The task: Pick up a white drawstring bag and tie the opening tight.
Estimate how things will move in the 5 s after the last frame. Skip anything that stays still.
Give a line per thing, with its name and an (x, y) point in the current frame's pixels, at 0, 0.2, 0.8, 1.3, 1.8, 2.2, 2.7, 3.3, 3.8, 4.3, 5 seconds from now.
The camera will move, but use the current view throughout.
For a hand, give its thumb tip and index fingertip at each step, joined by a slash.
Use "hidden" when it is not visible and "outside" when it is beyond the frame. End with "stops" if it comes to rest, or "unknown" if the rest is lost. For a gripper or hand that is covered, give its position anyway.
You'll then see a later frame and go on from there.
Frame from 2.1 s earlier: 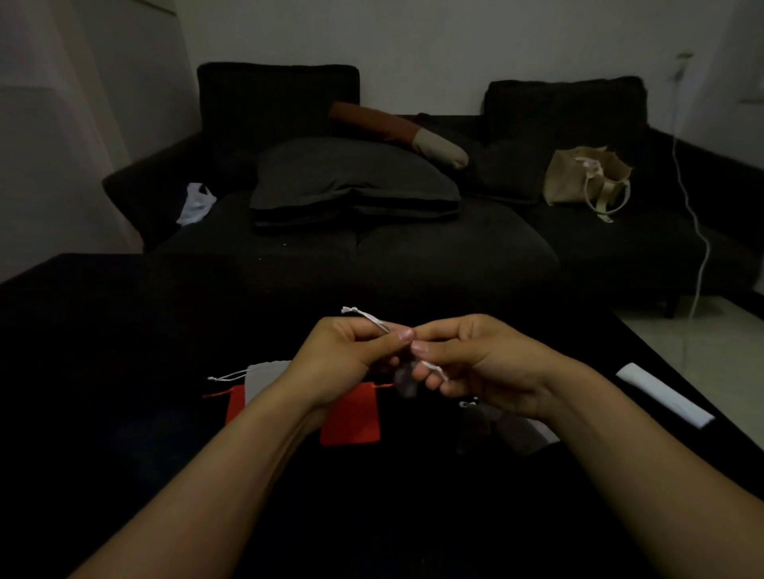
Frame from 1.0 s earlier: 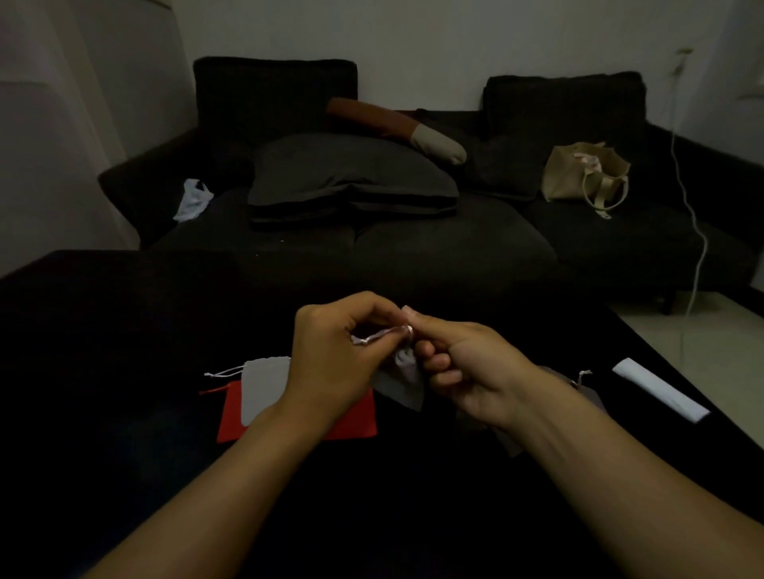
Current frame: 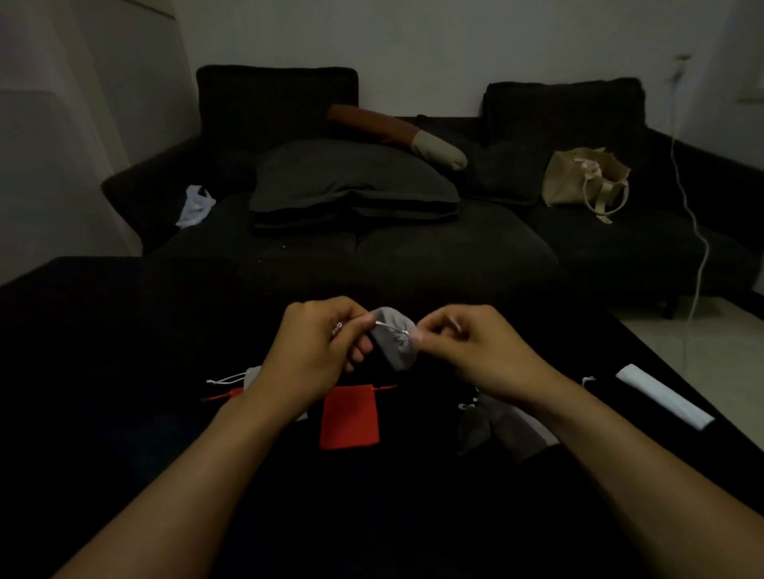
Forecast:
white drawstring bag: (393, 338) (398, 357) (398, 327) (388, 389) (408, 397) (411, 394) (392, 386) (377, 384) (383, 425) (373, 389) (396, 398)
left hand: (365, 316)/(375, 329) (376, 323)/(380, 352) (400, 349)/(397, 366) (396, 332)/(406, 345) (392, 325)/(411, 334) (359, 335)/(364, 353) (397, 349)/(389, 390) (400, 337)/(410, 355) (406, 341)/(408, 355) (392, 334)/(405, 346) (395, 330)/(404, 316)
right hand: (411, 332)/(418, 347) (403, 344)/(434, 369) (411, 349)/(435, 370) (406, 343)/(416, 372) (422, 338)/(405, 320) (410, 364)/(422, 352) (397, 384)/(405, 388) (399, 370)/(417, 390) (405, 352)/(396, 345) (409, 332)/(406, 343) (411, 318)/(402, 321)

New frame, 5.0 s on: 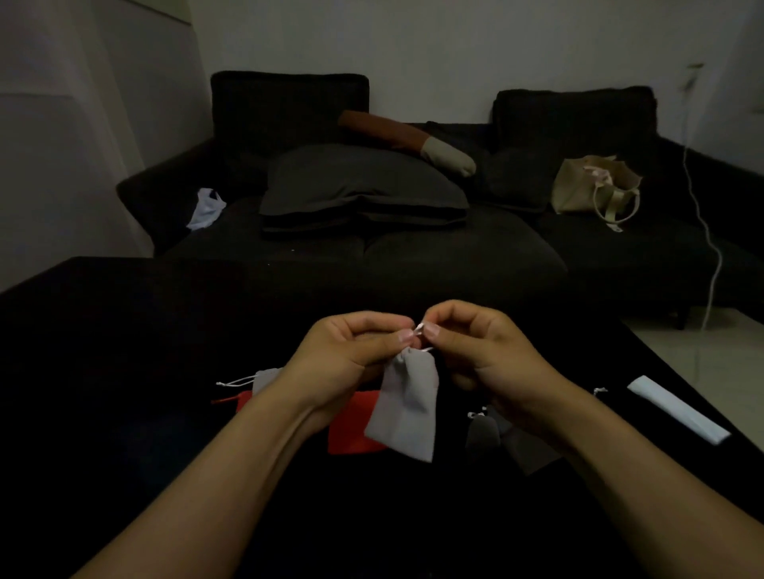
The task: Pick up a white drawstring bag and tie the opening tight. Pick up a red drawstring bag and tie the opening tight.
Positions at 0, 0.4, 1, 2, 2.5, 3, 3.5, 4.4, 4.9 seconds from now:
white drawstring bag: (407, 406) (403, 411) (436, 410) (417, 400) (426, 402) (427, 382) (426, 360) (457, 449) (461, 446)
red drawstring bag: (352, 425) (352, 425) (352, 425) (352, 425) (352, 425) (352, 425) (352, 425) (366, 423) (392, 397)
left hand: (406, 337)/(416, 323) (403, 351)/(413, 323) (419, 348)/(428, 315) (409, 334)/(410, 313) (412, 342)/(426, 323) (409, 328)/(421, 329) (396, 317)/(406, 320) (370, 440)/(347, 390) (394, 386)/(384, 376)
right hand: (423, 325)/(414, 328) (422, 354)/(412, 347) (421, 342)/(417, 343) (417, 338)/(403, 345) (422, 339)/(404, 360) (428, 323)/(429, 344) (436, 315)/(432, 337) (441, 429)/(464, 407) (402, 396)/(408, 396)

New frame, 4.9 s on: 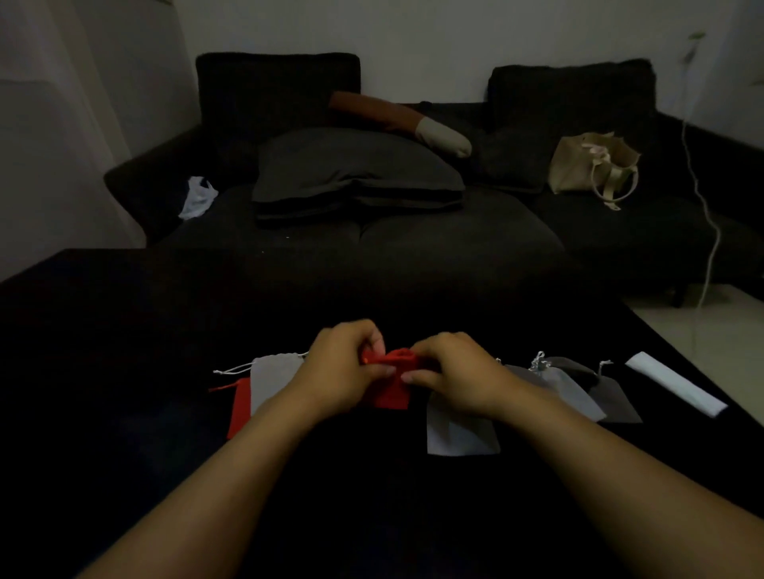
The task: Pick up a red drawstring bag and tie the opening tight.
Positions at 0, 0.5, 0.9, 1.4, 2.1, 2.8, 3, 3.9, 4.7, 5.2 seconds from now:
red drawstring bag: (389, 377) (404, 363) (379, 321) (390, 334) (383, 336) (419, 353) (407, 359) (388, 308) (393, 363) (390, 358)
left hand: (392, 368)/(381, 358) (363, 325)/(364, 340) (310, 259)/(313, 294) (399, 306)/(405, 280) (382, 283)/(404, 293) (409, 317)/(421, 291) (397, 300)/(411, 290) (393, 304)/(404, 274) (407, 305)/(393, 299) (367, 281)/(392, 278)
right hand: (401, 378)/(406, 378) (435, 313)/(437, 352) (461, 275)/(456, 307) (442, 271)/(437, 292) (431, 290)/(417, 289) (445, 291)/(438, 294) (433, 300)/(428, 303) (398, 325)/(391, 304) (410, 310)/(397, 321) (404, 324)/(392, 301)

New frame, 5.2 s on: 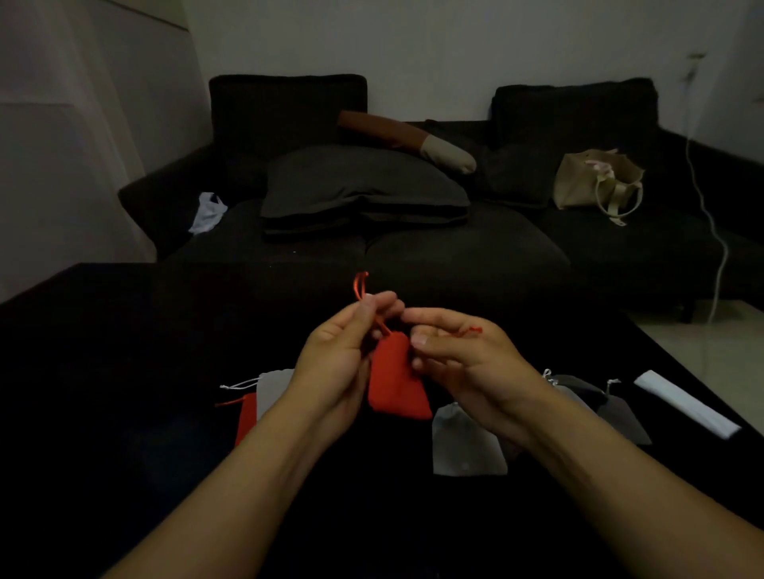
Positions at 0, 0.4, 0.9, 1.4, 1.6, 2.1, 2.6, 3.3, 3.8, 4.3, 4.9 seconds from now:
red drawstring bag: (396, 378) (415, 402) (430, 405) (396, 410) (419, 421) (428, 451) (438, 398) (425, 383) (418, 388) (411, 414) (396, 387)
left hand: (374, 299)/(398, 297) (397, 327)/(410, 358) (399, 319)/(429, 340) (395, 313)/(414, 336) (417, 324)/(420, 368) (427, 335)/(445, 384) (398, 320)/(413, 351) (393, 314)/(417, 321) (413, 344)/(428, 333) (417, 356)/(415, 333) (402, 335)/(405, 321)
right hand: (410, 342)/(398, 319) (426, 324)/(412, 306) (429, 304)/(421, 339) (417, 309)/(424, 344) (420, 311)/(424, 337) (414, 324)/(425, 359) (419, 339)/(414, 341) (422, 337)/(412, 342) (425, 351)/(421, 335) (423, 361)/(419, 360) (420, 333)/(413, 340)

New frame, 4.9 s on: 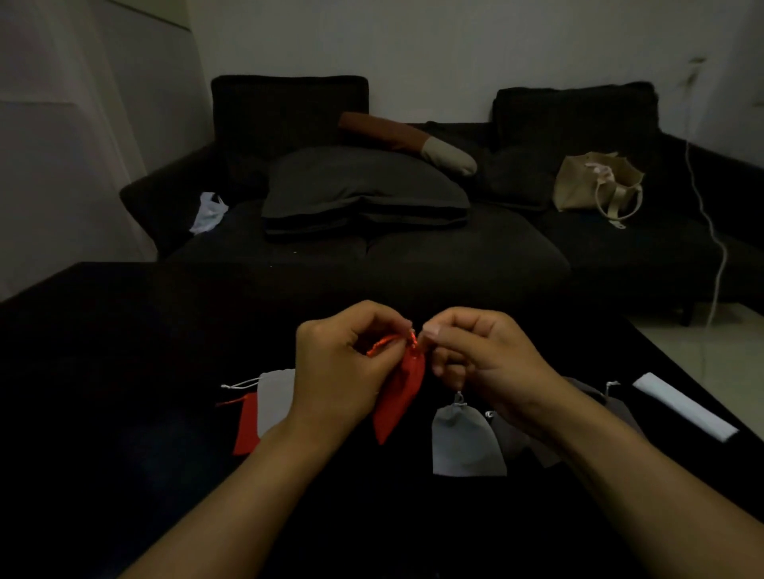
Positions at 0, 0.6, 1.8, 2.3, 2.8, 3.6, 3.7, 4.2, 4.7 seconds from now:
red drawstring bag: (398, 387) (412, 395) (409, 359) (410, 363) (424, 384) (384, 381) (384, 382) (375, 408) (373, 412)
left hand: (403, 335)/(407, 321) (408, 335)/(410, 317) (364, 271)/(368, 306) (369, 269)/(374, 308) (406, 366)/(414, 359) (402, 331)/(416, 341) (402, 329)/(416, 340) (414, 358)/(418, 358) (407, 363)/(415, 359)
right hand: (421, 333)/(414, 341) (427, 337)/(428, 347) (456, 285)/(455, 300) (455, 280)/(452, 297) (419, 352)/(421, 365) (414, 353)/(413, 367) (421, 348)/(417, 367) (414, 363)/(408, 348) (414, 357)/(414, 353)

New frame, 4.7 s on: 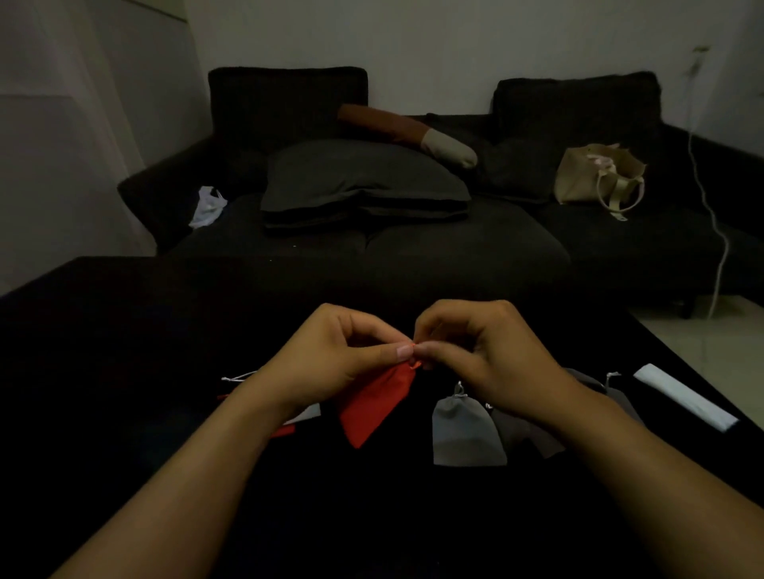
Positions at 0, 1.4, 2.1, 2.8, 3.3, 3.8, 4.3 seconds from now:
red drawstring bag: (374, 402) (420, 384) (411, 383) (425, 394) (424, 395) (419, 392) (415, 373)
left hand: (407, 353)/(415, 349) (417, 329)/(427, 313) (414, 323)/(412, 308) (420, 347)/(434, 333) (420, 351)/(425, 338) (418, 352)/(423, 340) (399, 329)/(398, 330)
right hand: (414, 347)/(414, 344) (429, 327)/(421, 328) (418, 329)/(402, 333) (422, 329)/(424, 342) (415, 335)/(417, 347) (417, 329)/(414, 343) (433, 318)/(427, 334)

